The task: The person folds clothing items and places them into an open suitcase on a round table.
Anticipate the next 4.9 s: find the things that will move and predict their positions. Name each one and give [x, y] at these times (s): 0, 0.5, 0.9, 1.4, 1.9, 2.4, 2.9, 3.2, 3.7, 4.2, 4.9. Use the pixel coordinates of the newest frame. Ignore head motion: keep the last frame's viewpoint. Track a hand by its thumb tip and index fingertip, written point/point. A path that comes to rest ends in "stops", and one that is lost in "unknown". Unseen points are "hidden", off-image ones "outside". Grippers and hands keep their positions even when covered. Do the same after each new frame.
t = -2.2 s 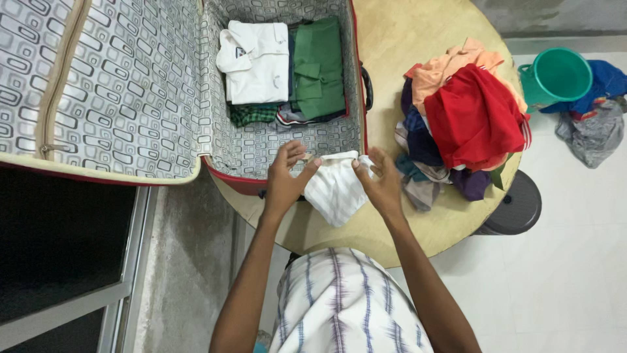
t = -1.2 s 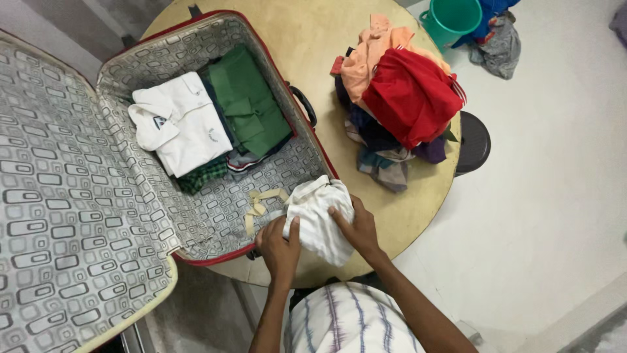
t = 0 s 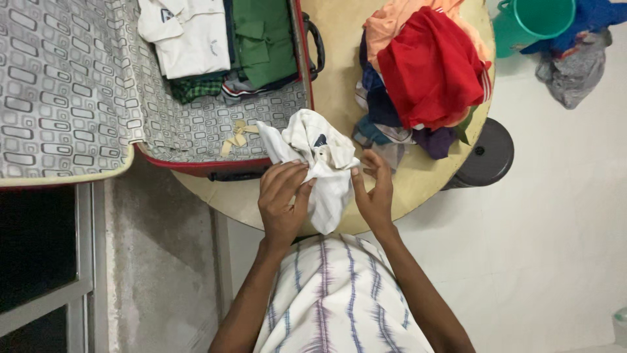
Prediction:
white shirt with grey stripes: [319, 165] [352, 170] [354, 172] [352, 178] [372, 184] [362, 182] [357, 191] [355, 188] [351, 192] stops
left hand: [311, 180]/[307, 171] [366, 195]/[367, 185] [333, 182]/[328, 169] [339, 175]/[338, 162] [350, 178]/[351, 165] [324, 162]/[315, 144] [324, 169]/[325, 155] [328, 170]/[328, 162] [345, 179]/[345, 169] [339, 189]/[339, 179] [340, 194]/[338, 184]
right hand: [354, 170]/[368, 152] [372, 192]/[371, 177] [395, 173]/[387, 165] [397, 180]/[385, 172] [427, 182]/[413, 168] [421, 180]/[410, 168] [413, 181]/[406, 176] [408, 180]/[402, 175] [346, 195]/[351, 173] [353, 193]/[353, 182] [348, 192]/[347, 183]

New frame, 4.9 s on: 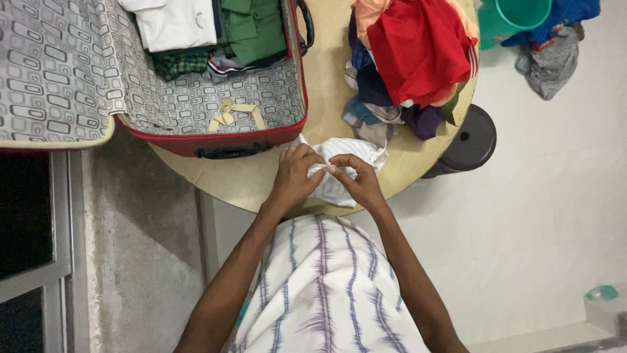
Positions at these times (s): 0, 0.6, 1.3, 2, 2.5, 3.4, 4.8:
left hand: [324, 172]/[322, 163] [327, 175]/[323, 167] [324, 176]/[318, 168] [323, 174]/[322, 166] [319, 174]/[320, 169] [316, 171]/[316, 166] [304, 166]/[304, 154]

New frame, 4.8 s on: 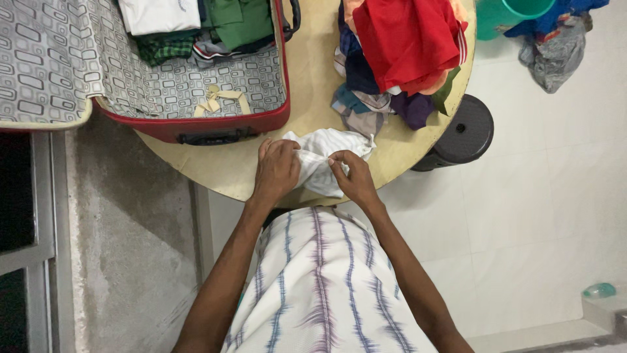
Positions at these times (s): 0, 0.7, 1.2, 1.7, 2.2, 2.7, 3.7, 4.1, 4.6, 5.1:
white shirt with grey stripes: [322, 159] [321, 156] [317, 159] [318, 155] [328, 161] [325, 156] [312, 154] [309, 151] [316, 151] [317, 152]
left hand: [295, 158]/[296, 146] [318, 160]/[315, 158] [314, 160]/[310, 157] [319, 163]/[318, 158] [325, 154]/[327, 147] [325, 157]/[323, 148] [308, 147]/[309, 142] [302, 138]/[300, 134] [303, 147]/[302, 142] [307, 153]/[305, 145]
right hand: [331, 162]/[332, 161] [323, 160]/[325, 154] [321, 163]/[323, 156] [323, 164]/[326, 160] [331, 159]/[333, 157] [331, 156]/[331, 154] [316, 148]/[318, 145] [315, 150]/[318, 142] [323, 155]/[322, 145] [325, 156]/[324, 144]

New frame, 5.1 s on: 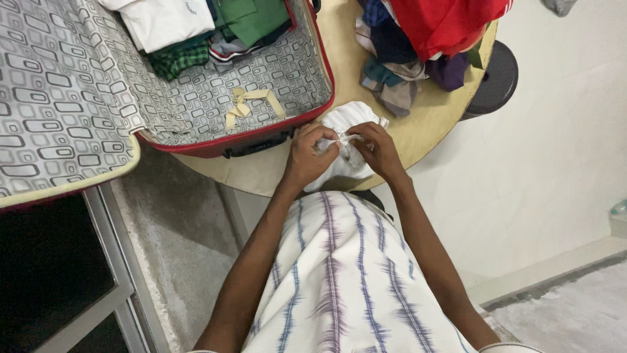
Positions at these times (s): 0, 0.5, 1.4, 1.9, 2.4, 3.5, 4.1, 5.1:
left hand: [336, 147]/[333, 140] [320, 137]/[318, 130] [355, 141]/[354, 140] [355, 143]/[352, 142] [362, 141]/[358, 136] [357, 145]/[359, 138] [357, 144]/[358, 138] [363, 147]/[362, 140]
right hand: [352, 144]/[350, 132] [370, 134]/[367, 127] [372, 138]/[372, 129] [382, 136]/[379, 127] [369, 146]/[367, 136] [360, 147]/[363, 144] [362, 145]/[363, 142] [369, 145]/[371, 139]

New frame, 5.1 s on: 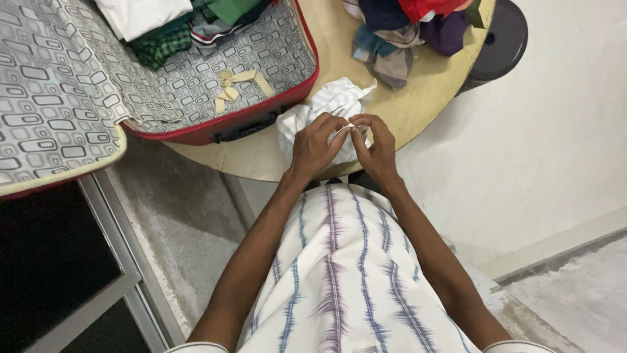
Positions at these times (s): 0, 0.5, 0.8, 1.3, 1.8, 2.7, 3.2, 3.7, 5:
white shirt with grey stripes: [328, 118] [341, 118] [351, 106] [358, 102] [349, 96] [346, 99] [339, 97] [339, 99] [337, 104]
left hand: [347, 132]/[346, 124] [323, 123]/[313, 127] [326, 111]/[317, 117] [335, 113]/[329, 107] [337, 108]/[332, 103] [323, 108]/[318, 109] [317, 104]/[324, 105] [326, 101]/[318, 99] [329, 98]/[329, 97]
right hand: [354, 129]/[355, 123] [395, 88]/[399, 85] [412, 56]/[416, 54] [392, 68]/[390, 56] [340, 115]/[329, 88] [346, 93]/[344, 89] [348, 75]/[340, 71] [357, 73]/[348, 73] [337, 96]/[335, 88]

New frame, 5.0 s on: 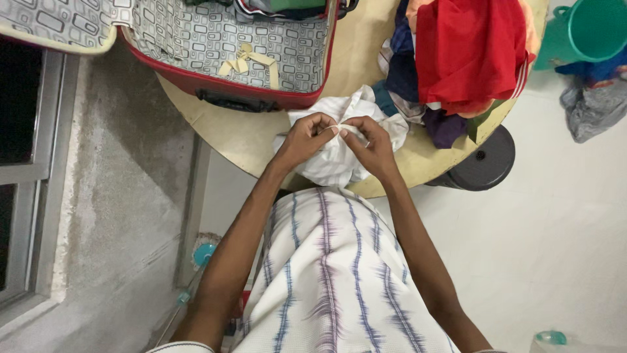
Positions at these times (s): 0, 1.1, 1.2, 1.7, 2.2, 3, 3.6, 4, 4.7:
white shirt with grey stripes: [339, 140] [340, 137] [340, 136] [336, 138] [339, 144] [352, 134] [356, 123] [365, 124] [368, 109]
left hand: [335, 131]/[335, 130] [335, 141]/[334, 136] [337, 144]/[335, 139] [333, 150]/[330, 147] [334, 148]/[333, 145] [357, 84]/[356, 76] [359, 86]/[361, 80] [357, 95]/[357, 88] [361, 100]/[359, 82]
right hand: [343, 134]/[345, 126] [341, 146]/[346, 141] [341, 149]/[345, 145] [338, 158]/[341, 151] [337, 153]/[343, 149] [360, 88]/[369, 84] [369, 87]/[374, 81] [384, 81]/[389, 75] [409, 75]/[407, 76]

